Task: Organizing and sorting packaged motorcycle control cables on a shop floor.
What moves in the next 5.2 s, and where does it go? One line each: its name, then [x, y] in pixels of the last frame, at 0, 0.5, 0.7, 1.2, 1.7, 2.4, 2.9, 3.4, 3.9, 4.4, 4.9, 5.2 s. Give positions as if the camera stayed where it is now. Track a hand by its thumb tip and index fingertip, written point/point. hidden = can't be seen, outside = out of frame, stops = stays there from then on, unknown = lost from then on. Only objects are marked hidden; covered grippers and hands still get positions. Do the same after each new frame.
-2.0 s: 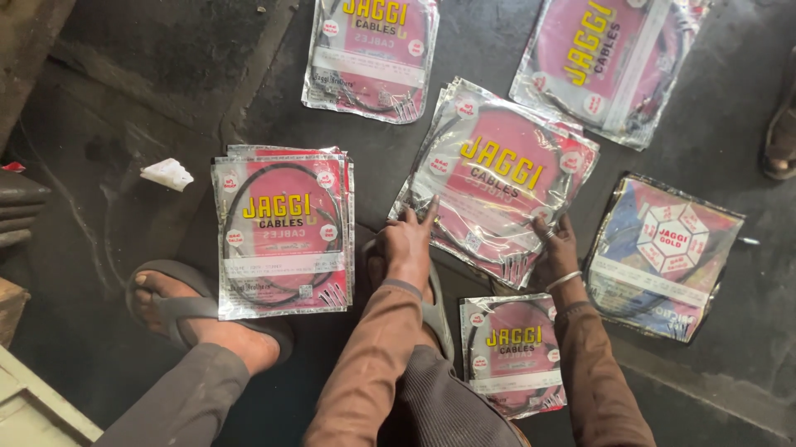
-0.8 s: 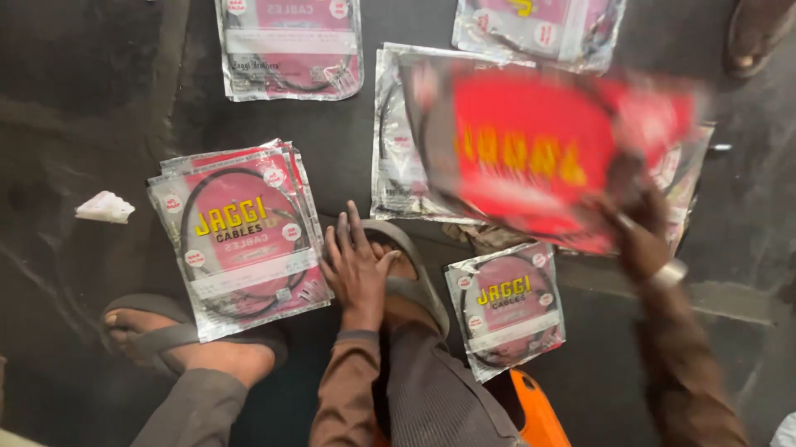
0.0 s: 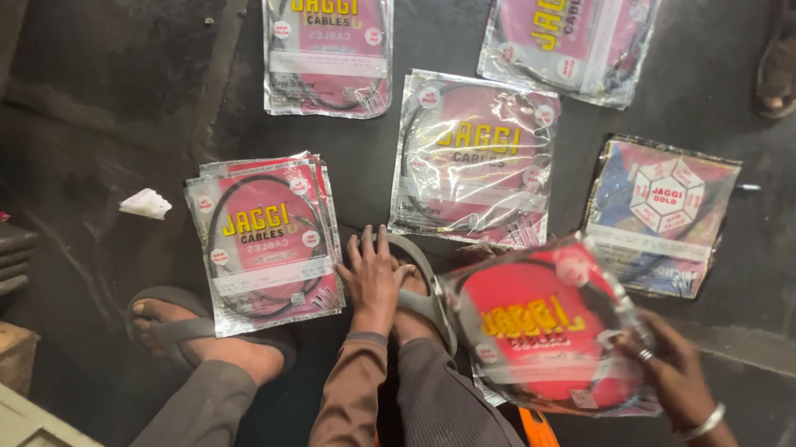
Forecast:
large pink Jaggi cable packet: [547, 329] [499, 175] [483, 162] [476, 173] [476, 173] [476, 173] hidden hidden hidden hidden hidden hidden
large pink Jaggi cable packet: [567, 35] [567, 35] [567, 35] [567, 35] [552, 21] outside [459, 190] [464, 180] [465, 181] [473, 192] [503, 163] [505, 155]
left hand: [413, 269]/[381, 227] [411, 264]/[385, 223] [412, 262]/[382, 219] [412, 263]/[383, 217] [424, 252]/[390, 209] [413, 253]/[397, 217] [411, 253]/[400, 223] [412, 253]/[402, 221] stops
right hand: [625, 343]/[627, 313] [569, 189]/[572, 178] [557, 174]/[566, 165] [586, 116]/[612, 81] [567, 98]/[571, 92] [598, 70]/[617, 67] [524, 228]/[531, 201] [561, 200]/[583, 175] [557, 199]/[577, 175] [565, 200]/[571, 195] [585, 204]/[592, 198] [555, 208]/[569, 203]

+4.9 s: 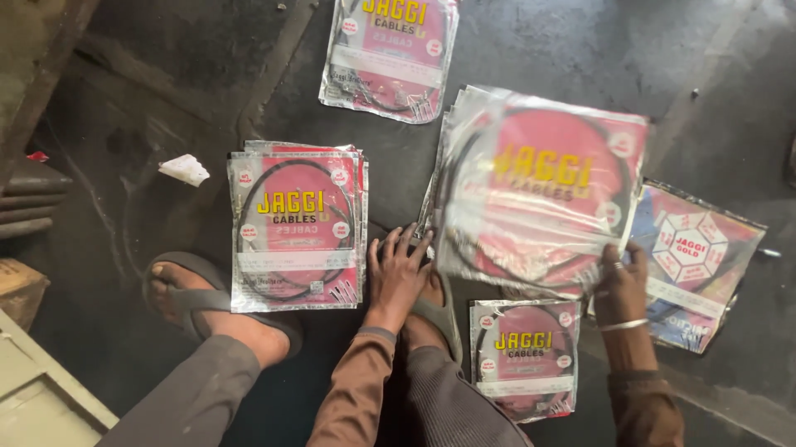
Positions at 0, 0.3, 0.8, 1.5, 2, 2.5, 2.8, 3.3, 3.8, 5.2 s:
large pink Jaggi cable packet: [545, 192] [537, 188] [528, 176] [537, 195] [566, 204] [558, 189] stops
stack of pink Jaggi cable packets: [298, 226] [298, 226] [298, 226] [298, 226] [298, 226] [291, 227] [281, 233] [281, 236] [282, 234] [356, 83]
left hand: [434, 265]/[429, 233] [437, 263]/[426, 238] [434, 264]/[420, 239] [463, 225]/[423, 197] [367, 210]/[340, 180] [259, 220]/[234, 210] [252, 228]/[237, 222] [254, 232]/[237, 227] [251, 232]/[237, 220] [325, 73]/[293, 49]
right hand: [608, 247]/[614, 243] [573, 248]/[586, 246] [571, 236]/[581, 235] [575, 242]/[577, 231] [590, 244]/[601, 237] [366, 228]/[375, 203] [336, 232]/[353, 208] [320, 250]/[343, 211] [313, 251]/[331, 215] [411, 93]/[432, 64]

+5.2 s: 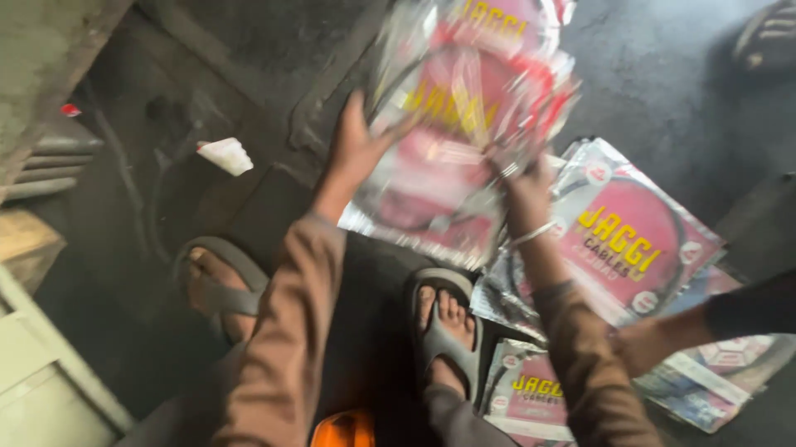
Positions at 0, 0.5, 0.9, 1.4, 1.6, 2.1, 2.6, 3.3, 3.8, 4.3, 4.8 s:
stack of pink Jaggi cable packets: [448, 143] [366, 284] [347, 288] [354, 299] [361, 310] [347, 286] [349, 273] [336, 279] [327, 279] [332, 268] [335, 280]
medium pink Jaggi cable packet: [504, 25] [504, 25] [504, 25] [444, 99] [350, 259] [410, 307] [372, 301] [353, 301] [340, 293] [342, 282] [342, 292]
blue Jaggi Gold cable packet: [709, 366] [709, 366] [709, 366] [709, 366] [709, 366] [709, 366] [709, 366] [754, 357] [730, 365] [750, 371] [750, 371]
left hand: [412, 123]/[381, 89] [332, 279]/[323, 277] [315, 280]/[308, 279] [320, 293]/[314, 286] [316, 289]/[315, 287] [304, 282]/[311, 292] [328, 286]/[324, 281] [315, 285]/[297, 258] [306, 279]/[287, 271] [310, 269]/[287, 270] [313, 277]/[286, 280]
right hand: [492, 157]/[516, 131] [397, 286]/[419, 255] [452, 184]/[473, 141] [442, 173]/[444, 170] [407, 306]/[401, 300] [407, 369]/[405, 353] [448, 342]/[469, 299] [655, 356]/[685, 350] [647, 362]/[663, 356] [519, 318]/[532, 296] [462, 312]/[471, 289]

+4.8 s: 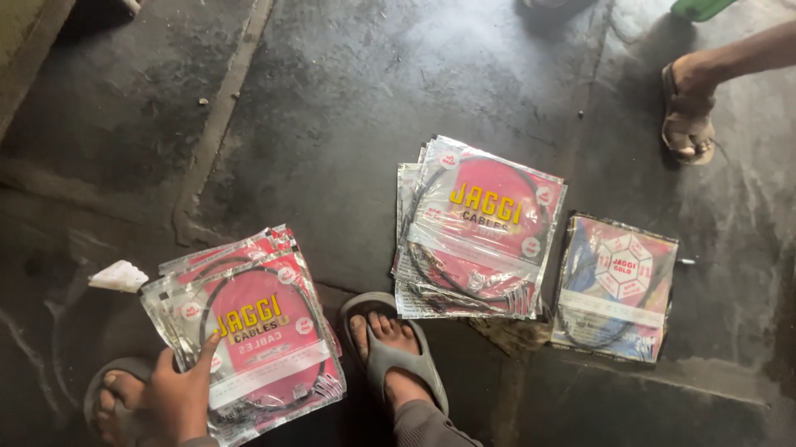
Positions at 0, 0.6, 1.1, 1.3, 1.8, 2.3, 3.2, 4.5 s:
small pink Jaggi cable packets: hidden [498, 251] [496, 241] [496, 236] [501, 226] [492, 227] [491, 227] [345, 177]
left hand: [217, 338]/[193, 350] [349, 289]/[333, 269] [448, 298]/[456, 266] [445, 310]/[455, 272] [444, 311]/[454, 272] [445, 310]/[445, 278] [432, 276]/[435, 239] [70, 399]/[71, 380]
right hand: [376, 318]/[381, 295] [511, 291]/[491, 264] [517, 274]/[522, 266] [524, 280]/[537, 273] [523, 274]/[532, 262] [522, 265]/[530, 252] [520, 264]/[525, 251] [391, 250]/[387, 232]

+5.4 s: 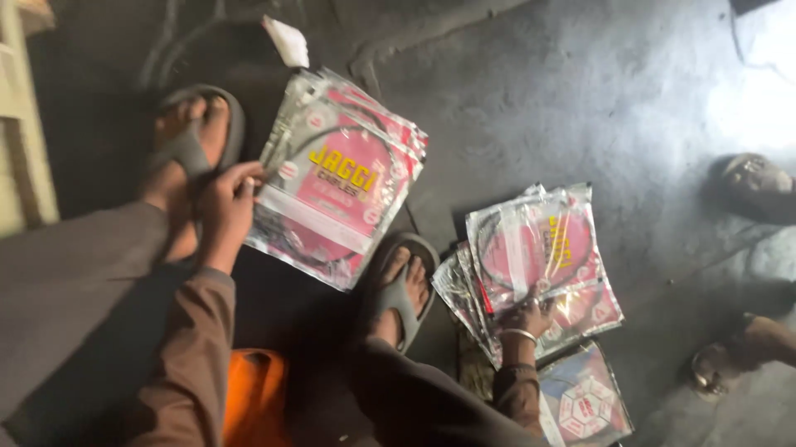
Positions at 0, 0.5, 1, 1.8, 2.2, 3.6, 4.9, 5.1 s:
stack of pink Jaggi cable packets: [336, 180] [353, 182] [349, 178] [317, 160] [313, 156] [318, 151] [391, 197] [376, 184]
medium pink Jaggi cable packet: [333, 189] [357, 199] [370, 198] [423, 209] [410, 222] stops
small pink Jaggi cable packets: [535, 248] [552, 246] [551, 251] [551, 252] [546, 246] [545, 253] [547, 253] [555, 258]
left hand: [254, 176]/[260, 164] [275, 188]/[260, 171] [308, 201]/[274, 162] [355, 186]/[348, 171] [291, 171]/[267, 156] [282, 164]/[266, 155] [340, 190]/[347, 175] [309, 169]/[315, 171]
right hand: [547, 290]/[540, 281] [552, 286]/[562, 287] [550, 289]/[563, 287] [549, 294]/[561, 293] [546, 288]/[559, 287] [544, 292]/[557, 291] [546, 294]/[555, 293] [546, 310]/[544, 303]

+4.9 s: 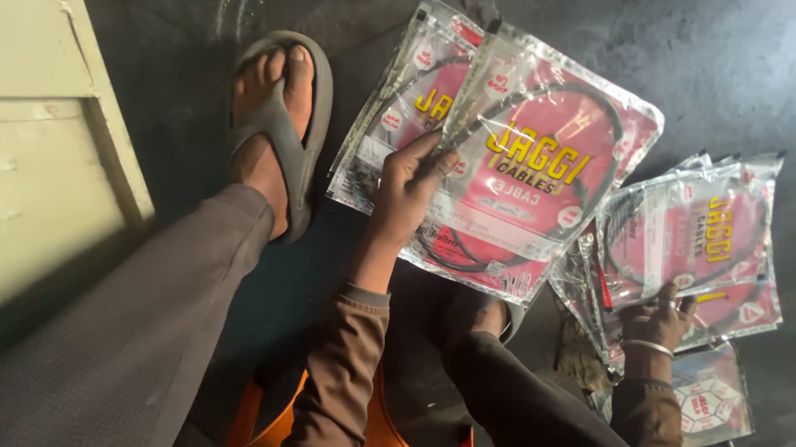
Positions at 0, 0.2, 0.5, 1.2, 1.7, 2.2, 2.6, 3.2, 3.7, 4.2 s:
stack of pink Jaggi cable packets: [522, 168] [494, 146] [419, 123] [461, 155] [460, 152] [471, 150] [471, 150] [464, 139] [488, 171] [489, 183]
small pink Jaggi cable packets: [684, 233] [686, 238] [677, 263] [730, 302] [758, 319] [626, 220] [453, 138] [437, 125] hidden hidden
left hand: [454, 156]/[463, 134] [413, 124]/[419, 126] [378, 111]/[373, 86] [512, 223]/[521, 173] [513, 216]/[519, 174] [526, 203]/[517, 177] [387, 137]/[370, 116] [387, 130]/[360, 81] [384, 92]/[378, 105] [461, 160]/[402, 109]
right hand: [674, 284]/[685, 284] [662, 298]/[661, 290] [664, 314]/[677, 313] [718, 368]/[750, 361] [760, 398]/outside [640, 298]/[665, 272] [527, 230]/[551, 192] [665, 318]/[702, 312] [533, 227]/[553, 200] [500, 208]/[525, 196]

